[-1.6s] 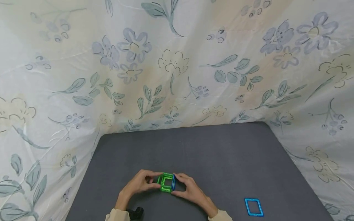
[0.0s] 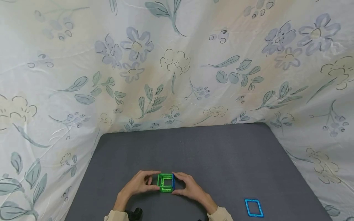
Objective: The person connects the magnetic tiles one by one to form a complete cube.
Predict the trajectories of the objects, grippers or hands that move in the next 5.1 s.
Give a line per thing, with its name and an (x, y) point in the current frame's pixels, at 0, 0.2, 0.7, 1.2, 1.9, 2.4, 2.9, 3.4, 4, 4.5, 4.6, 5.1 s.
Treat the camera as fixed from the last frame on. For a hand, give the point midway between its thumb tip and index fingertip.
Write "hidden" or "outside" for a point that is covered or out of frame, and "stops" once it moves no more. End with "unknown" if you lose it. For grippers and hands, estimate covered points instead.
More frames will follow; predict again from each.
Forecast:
light blue square magnetic tile: (254, 207) (254, 207) (254, 207) (254, 207) (253, 206) (253, 204) (251, 198) (222, 179) (166, 175) (165, 177) stops
right hand: (172, 184) (178, 182) (224, 180) (245, 196) (245, 205) (248, 206) (246, 198) (217, 180) (164, 177) (162, 179) stops

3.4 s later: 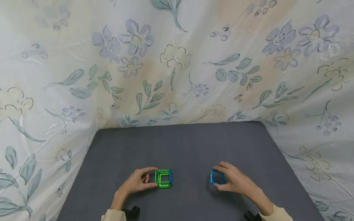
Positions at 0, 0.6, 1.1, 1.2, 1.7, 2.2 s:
light blue square magnetic tile: (218, 177) (163, 172) (161, 174) stops
right hand: (213, 178) (161, 174) (159, 177) (159, 177) (158, 179) (162, 178)

